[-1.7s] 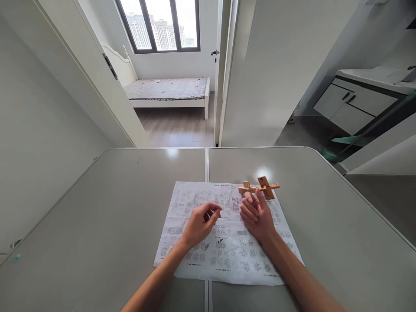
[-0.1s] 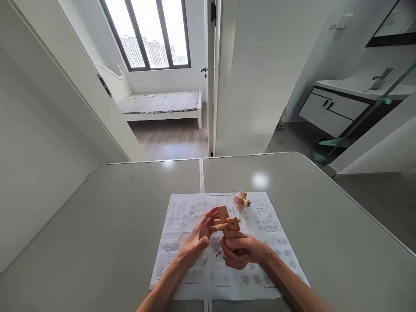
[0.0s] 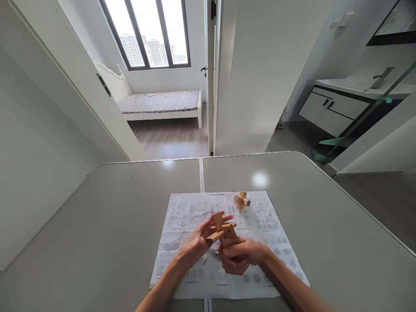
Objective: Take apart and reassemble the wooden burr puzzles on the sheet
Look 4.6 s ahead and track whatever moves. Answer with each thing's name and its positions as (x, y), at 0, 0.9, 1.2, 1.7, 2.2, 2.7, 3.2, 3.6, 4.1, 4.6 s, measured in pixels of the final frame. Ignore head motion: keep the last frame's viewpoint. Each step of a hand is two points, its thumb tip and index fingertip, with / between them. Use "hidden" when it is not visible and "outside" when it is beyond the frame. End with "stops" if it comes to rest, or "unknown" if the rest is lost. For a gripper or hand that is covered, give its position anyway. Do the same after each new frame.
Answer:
flat-slat wooden burr puzzle: (223, 231) (214, 223) (213, 222) (213, 221) (213, 221) (216, 226) (218, 228) (218, 229) (217, 225) (214, 226)
left hand: (202, 241)/(225, 214) (215, 247)/(219, 210) (215, 249)/(218, 210) (217, 241)/(216, 208) (224, 245)/(214, 209) (230, 249)/(214, 211) (231, 251)/(215, 213) (232, 250)/(216, 213) (231, 249)/(214, 212) (216, 248)/(214, 210)
right hand: (225, 253)/(237, 263) (222, 229)/(228, 244) (221, 229)/(227, 243) (221, 225)/(225, 238) (224, 220)/(220, 227) (225, 219)/(222, 227) (227, 223)/(227, 231) (226, 222)/(227, 231) (227, 221)/(226, 230) (220, 236)/(217, 245)

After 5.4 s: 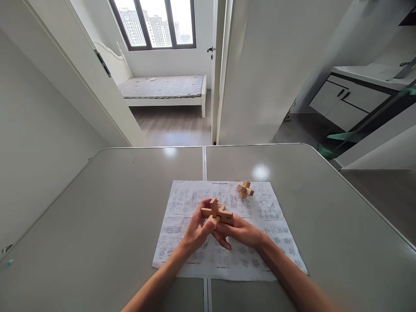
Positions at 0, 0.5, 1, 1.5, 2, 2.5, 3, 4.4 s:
flat-slat wooden burr puzzle: (217, 214) (216, 210) (206, 200) (210, 206) (211, 205) (214, 208) (218, 211) (216, 202)
left hand: (213, 222)/(216, 202) (208, 228)/(215, 200) (192, 203)/(205, 194) (211, 215)/(207, 197) (214, 216)/(208, 197) (222, 220)/(211, 198) (228, 233)/(213, 198) (216, 208)/(213, 202)
right hand: (218, 226)/(218, 238) (219, 223)/(218, 235) (231, 201)/(225, 206) (223, 206)/(221, 209) (223, 207)/(221, 205) (225, 207)/(222, 206) (226, 205)/(226, 211) (223, 209)/(218, 198)

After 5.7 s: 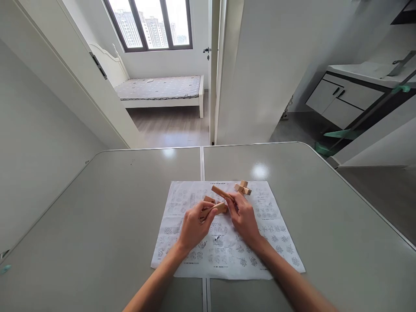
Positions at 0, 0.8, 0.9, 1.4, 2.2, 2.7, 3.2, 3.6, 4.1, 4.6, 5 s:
flat-slat wooden burr puzzle: (218, 202) (214, 206) (214, 206) (215, 211) (200, 199) (182, 191) (185, 192) (179, 195) stops
small blocky wooden burr puzzle: (242, 188) (242, 188) (242, 188) (242, 188) (242, 188) (242, 188) (240, 189) (233, 190) (216, 209) stops
left hand: (215, 210)/(214, 210) (213, 211)/(204, 214) (213, 212)/(204, 213) (211, 213)/(214, 204) (200, 200)/(194, 198) (184, 193)/(178, 189) (189, 197)/(185, 184) (196, 199)/(193, 188) (211, 210)/(217, 203) (214, 213)/(212, 197) (220, 221)/(214, 198)
right hand: (229, 199)/(224, 198) (224, 202)/(218, 197) (224, 202)/(218, 196) (223, 203)/(216, 197) (224, 204)/(219, 195) (231, 198)/(230, 191) (236, 193)/(238, 184) (234, 194)/(233, 190) (224, 207)/(222, 212) (216, 214)/(217, 210) (215, 217)/(220, 223)

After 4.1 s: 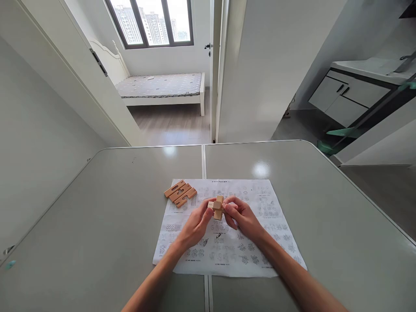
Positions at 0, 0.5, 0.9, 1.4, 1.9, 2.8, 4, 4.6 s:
left hand: (212, 207)/(218, 201) (216, 211)/(213, 195) (222, 219)/(215, 196) (225, 221)/(215, 198) (222, 221)/(215, 198) (226, 221)/(216, 198) (221, 219)/(218, 193) (214, 206)/(214, 203)
right hand: (225, 205)/(223, 210) (218, 211)/(218, 208) (216, 215)/(221, 221) (216, 215)/(225, 220) (219, 214)/(216, 219) (217, 213)/(223, 215) (222, 211)/(218, 200) (214, 221)/(218, 202)

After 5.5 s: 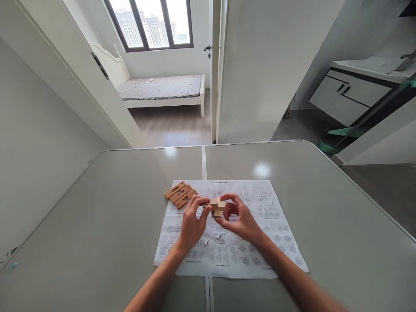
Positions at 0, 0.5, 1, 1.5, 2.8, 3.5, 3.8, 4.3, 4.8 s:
left hand: (210, 205)/(211, 204) (211, 205)/(212, 205) (204, 199)/(205, 199) (207, 199)/(209, 198) (213, 207)/(212, 206) (209, 203)/(205, 205) (209, 206)/(206, 207) (211, 213)/(208, 209) (214, 216)/(208, 201)
right hand: (217, 220)/(222, 202) (219, 219)/(222, 201) (223, 211)/(226, 197) (221, 212)/(222, 198) (221, 210)/(221, 213) (233, 201)/(239, 207) (228, 208)/(234, 212) (224, 213)/(231, 216) (220, 220)/(222, 221)

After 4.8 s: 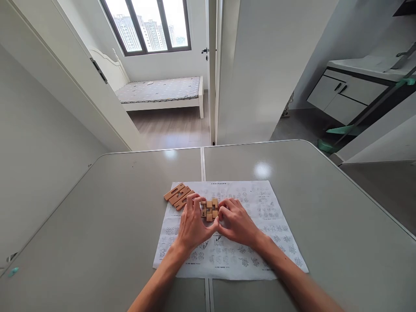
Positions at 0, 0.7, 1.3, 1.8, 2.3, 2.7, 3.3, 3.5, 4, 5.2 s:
flat-slat wooden burr puzzle: (179, 196) (179, 196) (179, 196) (182, 196) (183, 195) (183, 194) (185, 192) (186, 191) (191, 189) (238, 191)
small blocky wooden burr puzzle: (210, 210) (200, 208) (192, 211) (192, 211) (192, 211) (192, 211) (190, 211) (190, 211) (191, 210) (231, 207)
left hand: (213, 218)/(207, 202) (205, 209)/(204, 198) (166, 189)/(163, 184) (172, 192)/(169, 189) (182, 198)/(177, 191) (182, 201)/(175, 200) (182, 199)/(175, 198) (182, 197)/(177, 197) (188, 196)/(181, 194) (232, 202)/(229, 197)
right hand: (219, 222)/(222, 222) (229, 205)/(225, 206) (228, 206)/(224, 207) (228, 207)/(223, 208) (228, 208)/(224, 209) (227, 208)/(223, 209) (226, 207)/(222, 208) (226, 207)/(222, 208) (226, 206)/(222, 208) (243, 189)/(229, 182)

